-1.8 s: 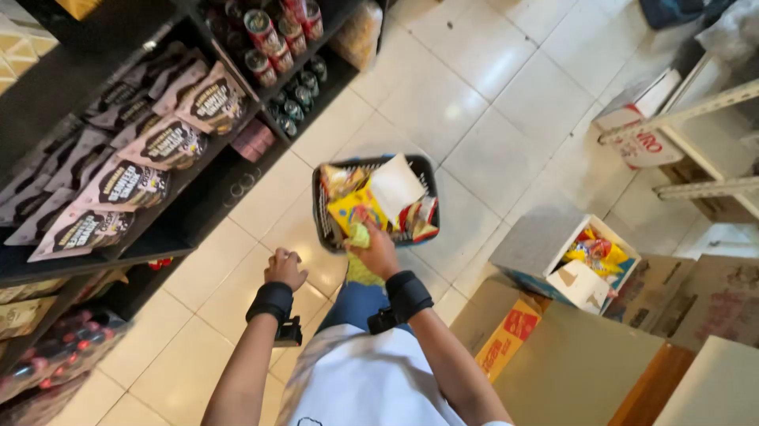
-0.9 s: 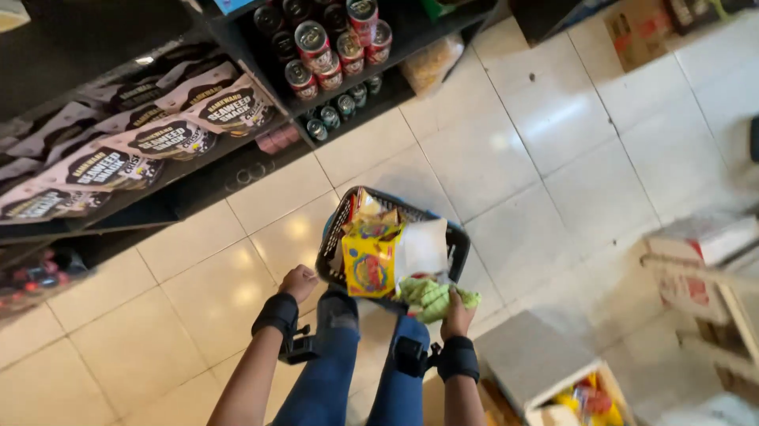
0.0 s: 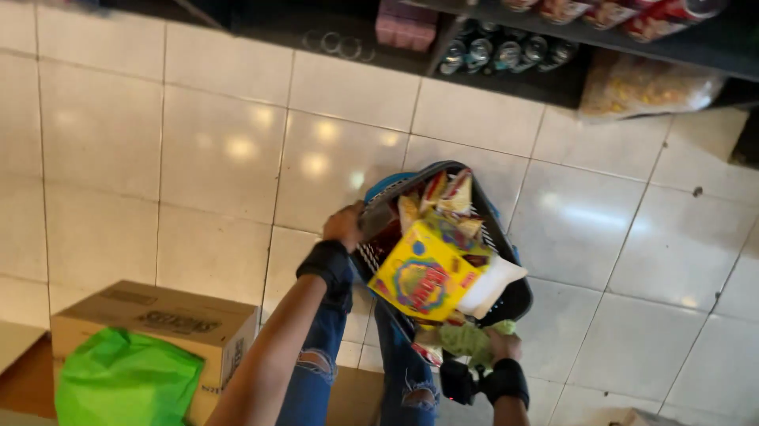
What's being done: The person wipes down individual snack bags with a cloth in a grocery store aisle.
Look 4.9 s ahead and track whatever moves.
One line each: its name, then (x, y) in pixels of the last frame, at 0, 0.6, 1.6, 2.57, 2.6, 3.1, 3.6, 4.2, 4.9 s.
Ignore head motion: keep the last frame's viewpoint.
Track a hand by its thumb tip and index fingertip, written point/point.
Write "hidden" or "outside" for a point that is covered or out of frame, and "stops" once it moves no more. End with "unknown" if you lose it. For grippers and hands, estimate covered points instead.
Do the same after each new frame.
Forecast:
green cleaning cloth: (471, 340) (447, 262) (311, 193) (349, 183) (349, 183) (333, 180) (324, 184) (344, 217) (416, 232)
black plastic shopping basket: (436, 254) (286, 220) (139, 210) (269, 204) (269, 203) (262, 213) (259, 213) (269, 258) (269, 258)
yellow cardboard box with white interior: (436, 275) (436, 275) (436, 275) (436, 275) (436, 275) (436, 275) (249, 238) (296, 207) (366, 194)
left hand: (361, 223)/(362, 208) (211, 285)/(212, 257) (126, 286)/(126, 292) (235, 227)/(230, 239) (235, 226)/(229, 239) (221, 214)/(209, 219) (276, 221)/(228, 213) (289, 238)/(247, 231) (360, 244)/(331, 228)
right hand: (487, 327)/(498, 340) (438, 247)/(443, 252) (296, 161)/(302, 150) (343, 158)/(351, 147) (343, 158)/(351, 147) (329, 157)/(336, 143) (320, 161)/(330, 146) (329, 207)/(338, 181) (403, 221)/(410, 205)

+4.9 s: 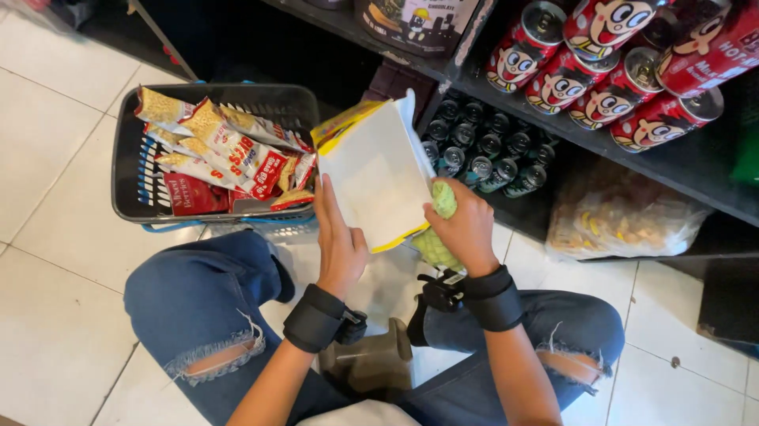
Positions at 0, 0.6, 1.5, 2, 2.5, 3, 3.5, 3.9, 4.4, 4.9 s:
green cleaning cloth: (439, 225) (460, 178) (459, 190) (456, 203) (414, 236) (440, 236) (449, 225) (456, 225) (455, 222) (447, 225)
yellow cardboard box with white interior: (371, 175) (397, 194) (387, 200) (379, 192) (369, 223) (378, 211) (384, 212) (389, 211) (389, 214) (380, 212)
left hand: (350, 230)/(320, 177) (335, 171)/(329, 174) (334, 191)/(329, 172) (317, 189)/(315, 162) (331, 220)/(330, 185) (332, 210)/(328, 178) (327, 205)/(312, 179) (334, 204)/(336, 206) (347, 226)/(342, 214) (334, 215)/(325, 208)
right hand: (424, 204)/(440, 178) (464, 182)/(450, 170) (443, 180)/(444, 176) (435, 185)/(452, 170) (400, 243)/(407, 218) (426, 224)/(436, 200) (432, 211)/(445, 183) (440, 211)/(443, 192) (435, 213)/(442, 187) (430, 216)/(439, 195)

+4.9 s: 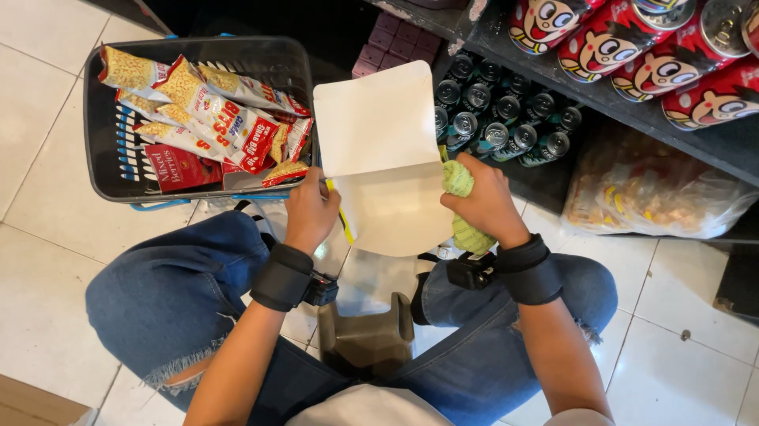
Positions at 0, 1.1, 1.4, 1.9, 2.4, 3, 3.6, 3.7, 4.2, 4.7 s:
green cleaning cloth: (463, 204) (455, 195) (443, 179) (434, 186) (427, 197) (427, 195) (431, 182) (433, 185) (407, 181) (366, 184)
black plastic shopping basket: (198, 121) (198, 121) (198, 121) (198, 121) (198, 121) (198, 121) (198, 121) (198, 121) (207, 139) (250, 165)
yellow cardboard box with white interior: (387, 189) (380, 191) (389, 199) (389, 215) (381, 232) (379, 231) (390, 200) (394, 202) (394, 211) (395, 217)
red and white Clover Bits snack bag: (218, 114) (218, 114) (218, 114) (218, 114) (218, 114) (218, 114) (218, 114) (218, 114) (218, 114) (238, 153)
left hand: (336, 192)/(326, 184) (324, 204)/(319, 183) (325, 200)/(330, 147) (337, 201)/(327, 158) (338, 193)/(325, 193) (338, 186)/(340, 178) (361, 222)/(334, 181) (363, 229)/(341, 190) (299, 214)/(282, 194) (307, 169)/(292, 155)
right hand: (444, 194)/(455, 169) (437, 188)/(449, 158) (430, 191)/(438, 145) (448, 193)/(432, 176) (421, 202)/(425, 190) (439, 200)/(429, 186) (438, 190)/(431, 173) (439, 192)/(432, 174) (399, 175)/(404, 158) (371, 175)/(373, 146)

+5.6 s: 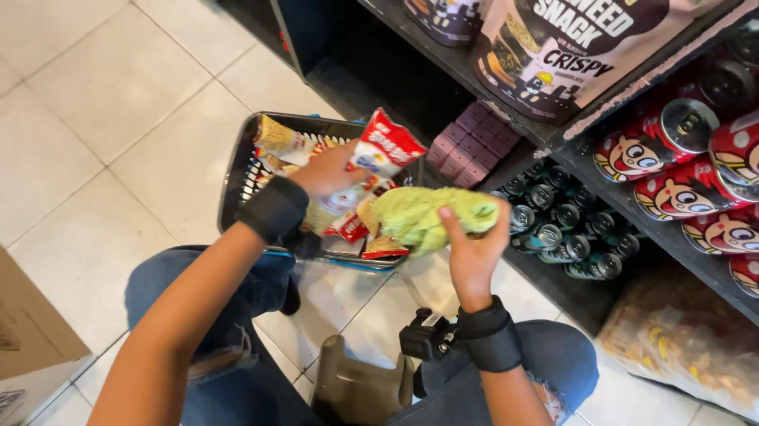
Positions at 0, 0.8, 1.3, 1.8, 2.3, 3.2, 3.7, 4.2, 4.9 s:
green cleaning cloth: (429, 217) (400, 195) (405, 204) (366, 224) (355, 220) (407, 195) (372, 216) (359, 237) (409, 206)
red and white Clover Bits snack bag: (362, 169) (305, 236) (304, 222) (316, 224) (324, 232) (317, 226) (314, 210) (308, 203) (319, 194)
left hand: (368, 175)/(370, 148) (367, 234)/(363, 184) (358, 234)/(364, 182) (358, 232)/(363, 186) (358, 246)/(372, 223) (356, 210)/(365, 197) (340, 192)/(356, 182) (326, 184)/(344, 175) (364, 221)/(354, 177)
right hand: (438, 213)/(465, 204) (400, 199)/(408, 165) (414, 212)/(418, 187) (375, 228)/(375, 206) (364, 228)/(362, 203) (411, 207)/(418, 179) (375, 234)/(377, 204) (364, 248)/(365, 217) (406, 206)/(409, 186)

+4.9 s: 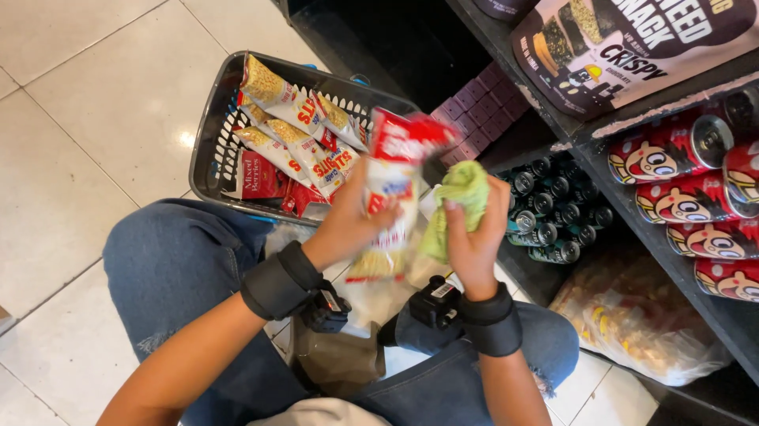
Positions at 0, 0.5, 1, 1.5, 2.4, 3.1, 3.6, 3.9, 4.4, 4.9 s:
green cleaning cloth: (457, 204) (388, 218) (429, 202) (482, 188) (420, 208) (416, 213) (414, 220) (438, 207) (421, 217) (424, 222)
red and white Clover Bits snack bag: (391, 195) (364, 163) (382, 164) (445, 133) (446, 120) (433, 111) (434, 114) (430, 110) (403, 116) (442, 160)
left hand: (400, 213)/(391, 162) (381, 177)/(349, 131) (397, 187)/(372, 139) (415, 243)/(414, 172) (393, 235)/(407, 159) (394, 231)/(400, 153) (392, 237)/(402, 154) (387, 234)/(394, 148) (400, 220)/(374, 134) (394, 219)/(422, 162)
right hand: (452, 203)/(462, 183) (363, 245)/(409, 178) (398, 212)/(417, 183) (458, 189)/(489, 170) (414, 224)/(426, 187) (405, 226)/(419, 195) (416, 231)/(413, 202) (439, 217)/(449, 184) (419, 225)/(438, 190) (420, 222)/(439, 196)

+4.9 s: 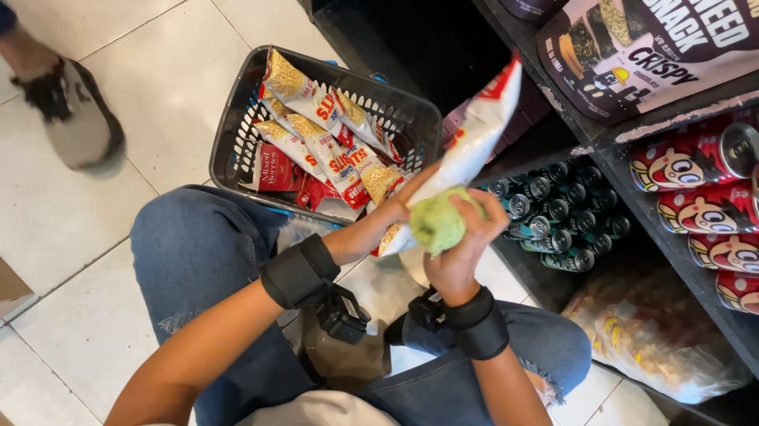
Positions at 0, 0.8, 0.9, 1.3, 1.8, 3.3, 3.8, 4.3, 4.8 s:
green cleaning cloth: (439, 221) (453, 220) (485, 209) (567, 177) (512, 192) (400, 243) (419, 228) (466, 215) (526, 194)
red and white Clover Bits snack bag: (460, 160) (467, 167) (470, 176) (473, 253) (463, 200) (405, 113) (416, 119) (467, 154) (463, 207)
left hand: (409, 217)/(439, 162) (416, 226)/(445, 172) (421, 243)/(450, 183) (418, 290)/(470, 246) (425, 252)/(455, 196) (391, 161)/(395, 120) (402, 171)/(404, 125) (436, 220)/(445, 159) (430, 263)/(461, 217)
right hand: (434, 221)/(455, 196) (442, 228)/(468, 200) (466, 222)/(498, 193) (560, 185)/(574, 161) (501, 197)/(526, 170) (405, 244)/(408, 214) (427, 239)/(426, 203) (454, 229)/(474, 193) (500, 192)/(545, 176)

